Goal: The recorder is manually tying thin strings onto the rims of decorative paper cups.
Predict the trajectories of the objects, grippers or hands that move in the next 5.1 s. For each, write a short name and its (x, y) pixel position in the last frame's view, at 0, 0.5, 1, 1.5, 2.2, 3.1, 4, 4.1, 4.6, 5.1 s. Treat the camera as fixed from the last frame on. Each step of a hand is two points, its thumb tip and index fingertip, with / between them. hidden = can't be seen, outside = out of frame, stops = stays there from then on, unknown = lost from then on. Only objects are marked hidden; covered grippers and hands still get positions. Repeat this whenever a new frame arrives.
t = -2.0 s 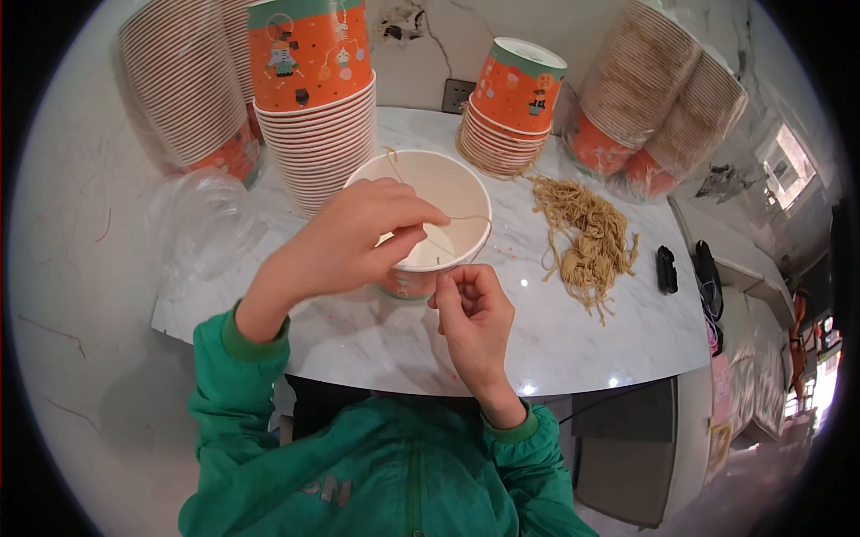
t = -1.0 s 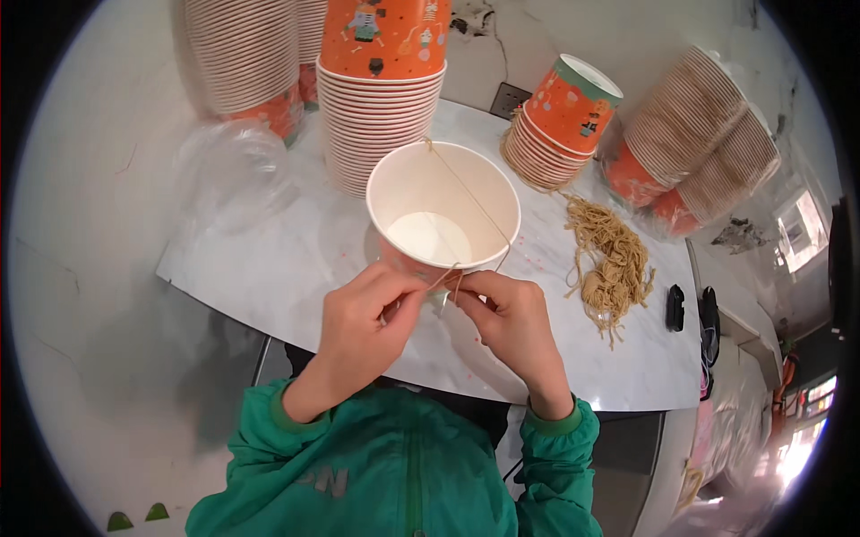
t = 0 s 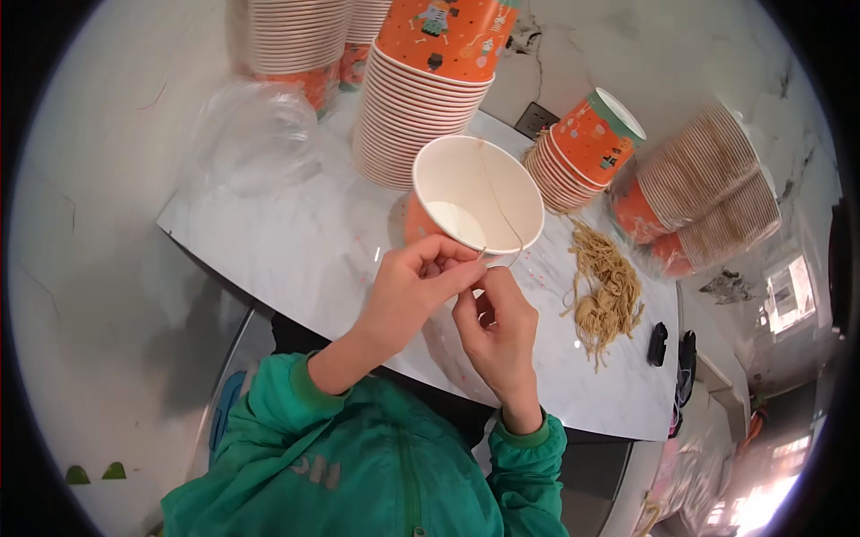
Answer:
thin tan string: (508, 219) (514, 215) (514, 220) (482, 220) (482, 217) (476, 219) (475, 208) (467, 205) (454, 201) (450, 218)
left hand: (466, 265)/(471, 260) (478, 260)/(483, 264) (469, 279)/(458, 274) (459, 261)/(455, 264) (453, 270)/(449, 271) (461, 276)/(459, 273) (420, 271)/(432, 255) (417, 270)/(431, 251) (422, 262)/(437, 249) (431, 284)/(427, 285)
right hand: (461, 293)/(465, 281) (464, 293)/(467, 287) (474, 291)/(480, 279) (494, 291)/(503, 276) (466, 283)/(473, 271) (472, 289)/(479, 279) (454, 266)/(452, 252) (452, 266)/(453, 253) (455, 266)/(457, 256) (453, 294)/(460, 278)

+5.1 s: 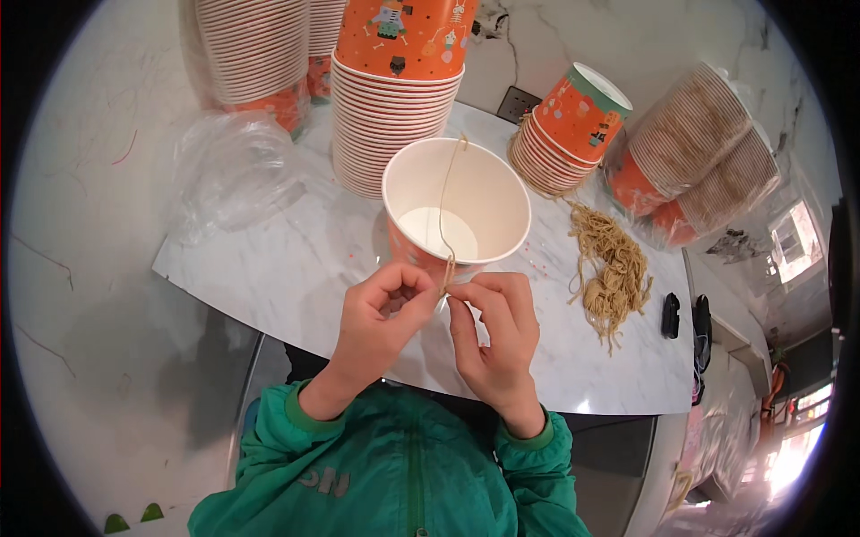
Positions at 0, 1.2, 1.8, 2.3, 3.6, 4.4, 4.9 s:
thin tan string: (441, 226) (456, 223) (458, 226) (452, 222) (476, 218) (461, 225) (465, 223)
left hand: (431, 296)/(427, 296) (455, 284)/(453, 278) (427, 258)/(430, 258) (410, 239)/(414, 241) (411, 254)/(412, 260) (430, 278)/(434, 290) (431, 275)/(435, 289)
right hand: (454, 303)/(458, 287) (463, 306)/(460, 297) (459, 300)/(460, 294) (446, 304)/(450, 303) (493, 277)/(492, 260) (462, 287)/(456, 265) (452, 290)/(457, 271)

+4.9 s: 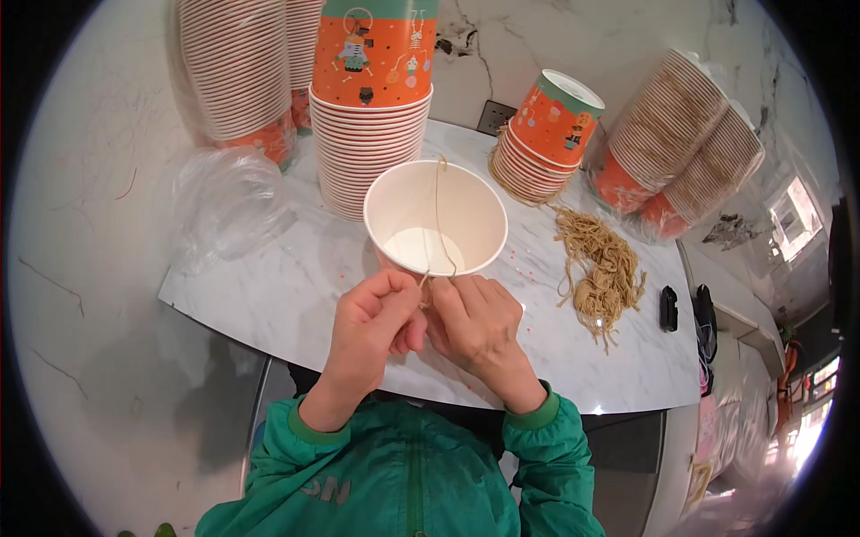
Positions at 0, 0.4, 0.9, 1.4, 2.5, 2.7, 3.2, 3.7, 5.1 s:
orange and green paper cup: (435, 224) (429, 224) (435, 228) (436, 220) (454, 219) (456, 221) (454, 220) (452, 217) (566, 76)
thin tan string: (441, 236) (446, 242) (467, 247) (494, 250) (514, 241) (515, 231) (492, 178) (508, 190) (582, 127)
left hand: (411, 288)/(417, 301) (390, 268)/(398, 284) (391, 285)/(391, 279) (410, 281)/(425, 256) (412, 281)/(433, 262) (410, 281)/(435, 262) (407, 284)/(435, 263) (418, 281)/(438, 264) (370, 276)/(391, 249)
right hand: (436, 302)/(437, 282) (442, 295)/(444, 288) (462, 303)/(464, 299) (488, 305)/(493, 301) (525, 272)/(526, 266) (508, 296)/(511, 289) (488, 178)/(495, 174) (526, 182)/(519, 188) (583, 125)/(573, 121)

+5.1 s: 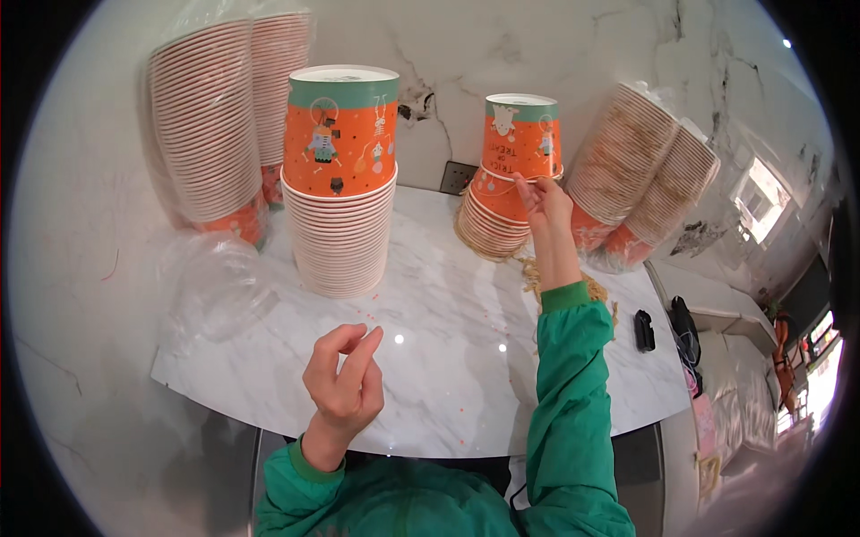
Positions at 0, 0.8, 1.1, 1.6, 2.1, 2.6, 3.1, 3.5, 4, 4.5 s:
orange and green paper cup: (521, 137) (520, 172) stops
orange and green paper cup: (341, 132) (341, 132) (341, 132) (336, 131) (333, 122) (490, 68) (477, 221) (477, 282) (444, 297) (426, 289)
left hand: (358, 354)/(375, 330) (367, 354)/(383, 331) (367, 354)/(382, 332) (375, 356)/(384, 332) (334, 242)/(335, 212) (336, 236)/(334, 216) (457, 316)/(469, 276) (422, 308)/(430, 297) (423, 320)/(435, 305) (474, 342)/(477, 300)
right hand: (540, 175)/(531, 172) (468, 265)/(469, 272) (407, 270)/(409, 268) (350, 88)/(352, 76) (348, 70)/(348, 68) (598, 90)/(586, 80) (548, 256)/(535, 249) (528, 310)/(524, 315) (486, 310)/(493, 296) (478, 316)/(483, 297)

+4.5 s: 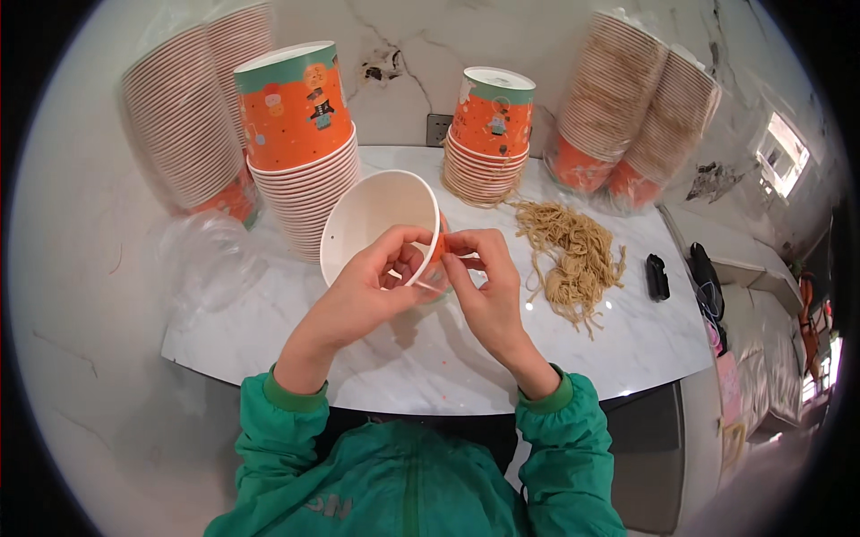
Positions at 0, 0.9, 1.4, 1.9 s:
orange and green paper cup: (387, 235) (387, 233) (386, 230) (411, 228)
left hand: (436, 284)/(439, 242) (412, 304)/(439, 253) (407, 297)/(431, 250) (398, 285)/(410, 235)
right hand: (449, 260)/(452, 240) (450, 251)/(450, 243) (450, 248)/(448, 241) (520, 231)/(518, 226)

